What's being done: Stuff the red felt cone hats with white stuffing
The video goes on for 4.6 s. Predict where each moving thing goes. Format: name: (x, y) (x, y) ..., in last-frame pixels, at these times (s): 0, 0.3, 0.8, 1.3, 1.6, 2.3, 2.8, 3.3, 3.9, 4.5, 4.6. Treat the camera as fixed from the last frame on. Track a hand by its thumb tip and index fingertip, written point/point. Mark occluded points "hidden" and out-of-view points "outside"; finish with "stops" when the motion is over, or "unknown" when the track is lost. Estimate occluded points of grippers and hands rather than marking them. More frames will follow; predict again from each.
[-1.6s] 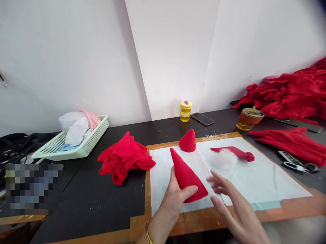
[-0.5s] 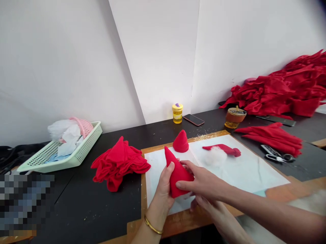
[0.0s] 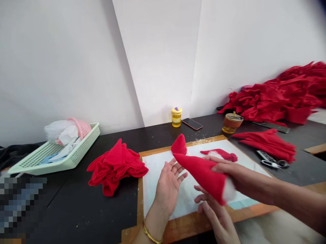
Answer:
left hand: (166, 160)/(177, 157) (171, 167)/(176, 164) (182, 171)/(185, 168) (186, 172)/(187, 168) (188, 175)/(189, 171) (195, 181)/(197, 181) (193, 180)/(194, 179) (195, 181)/(193, 180) (194, 180)/(193, 180) stops
right hand: (200, 190)/(194, 182) (210, 201)/(200, 191) (225, 190)/(218, 184) (217, 200)/(209, 191) (217, 203)/(209, 196) (214, 209)/(205, 201) (224, 211)/(214, 202) (280, 206)/(256, 199) (212, 204)/(203, 198) (228, 184)/(222, 176) (217, 193)/(214, 183)

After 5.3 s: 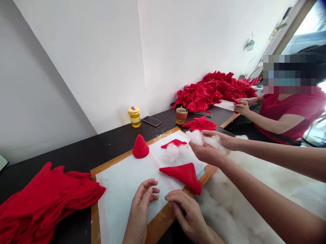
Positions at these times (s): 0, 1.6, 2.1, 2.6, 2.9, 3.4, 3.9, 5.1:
red felt cone hat: (184, 175) (167, 189) (145, 180) (142, 182) (143, 182) (143, 183) (143, 182) (147, 178)
left hand: (154, 185)/(155, 183) (157, 174)/(160, 174) (132, 165)/(138, 162) (129, 169)/(135, 164) (129, 171)/(136, 165) stops
right hand: (176, 202)/(166, 201) (175, 156)/(175, 149) (186, 191)/(180, 190) (195, 190)/(190, 189) (197, 189)/(193, 188) (189, 161)/(185, 157) unknown

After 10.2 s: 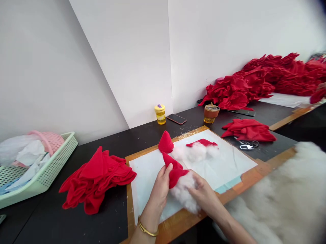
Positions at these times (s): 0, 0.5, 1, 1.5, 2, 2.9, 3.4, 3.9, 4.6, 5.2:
red felt cone hat: (174, 170) (175, 174) (180, 178) (178, 179) (173, 185) (174, 191) (173, 193) (175, 195) (181, 186) (173, 179)
wad of white stuffing: (184, 191) (187, 196) (188, 201) (189, 207) hidden hidden (184, 230) hidden hidden hidden
left hand: (172, 164)/(174, 163) (173, 181)/(174, 178) (181, 196)/(187, 195) (177, 189)/(177, 192) (186, 189)/(174, 171) (184, 195)/(176, 178) (186, 202)/(181, 185) (169, 178)/(166, 172) (189, 185)/(177, 173) (181, 181)/(170, 166)
right hand: (184, 186)/(179, 171) (183, 189)/(178, 179) unknown

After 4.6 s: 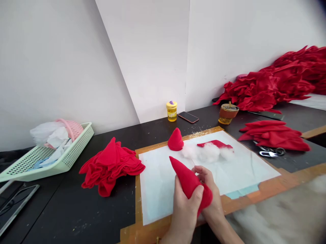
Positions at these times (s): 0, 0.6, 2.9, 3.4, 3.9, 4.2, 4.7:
red felt cone hat: (190, 183) (182, 175) (189, 190) (173, 184) (180, 180) (181, 172) (175, 168)
left hand: (199, 184)/(187, 170) (191, 178)/(180, 162) (188, 181)/(189, 172) (181, 178)/(173, 168) (170, 174)/(173, 162) (187, 177)/(175, 159) (180, 166)/(173, 160)
right hand: (194, 181)/(195, 168) (188, 198)/(187, 177) (230, 192)/(219, 190) unknown

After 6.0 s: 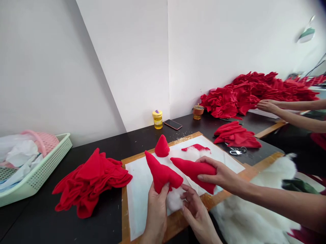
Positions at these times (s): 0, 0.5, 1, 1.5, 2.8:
red felt cone hat: (162, 174) (163, 178) (159, 181) (166, 187) (160, 164)
wad of white stuffing: (175, 199) (173, 206) (170, 210) (173, 223) (180, 207)
red felt cone hat: (196, 173) (196, 173) (192, 190) (203, 179) (181, 176)
left hand: (169, 179)/(165, 174) (164, 174)/(164, 172) (161, 175)/(160, 172) (164, 183)/(166, 180) (157, 172)/(160, 167)
right hand: (183, 202)/(181, 185) (205, 194)/(196, 182) (205, 200)/(191, 181) (199, 174)/(199, 166) (183, 175)/(177, 168)

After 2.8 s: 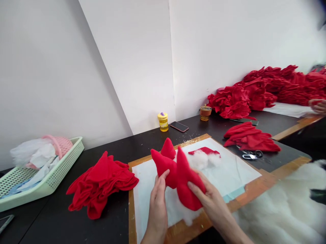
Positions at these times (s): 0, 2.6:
red felt cone hat: (166, 168) (191, 185)
wad of white stuffing: (187, 215) (194, 219)
red felt cone hat: (188, 182) (226, 116)
left hand: (163, 176)/(166, 171) (182, 171)/(181, 168)
right hand: (190, 181)/(183, 172) (186, 175)/(179, 176)

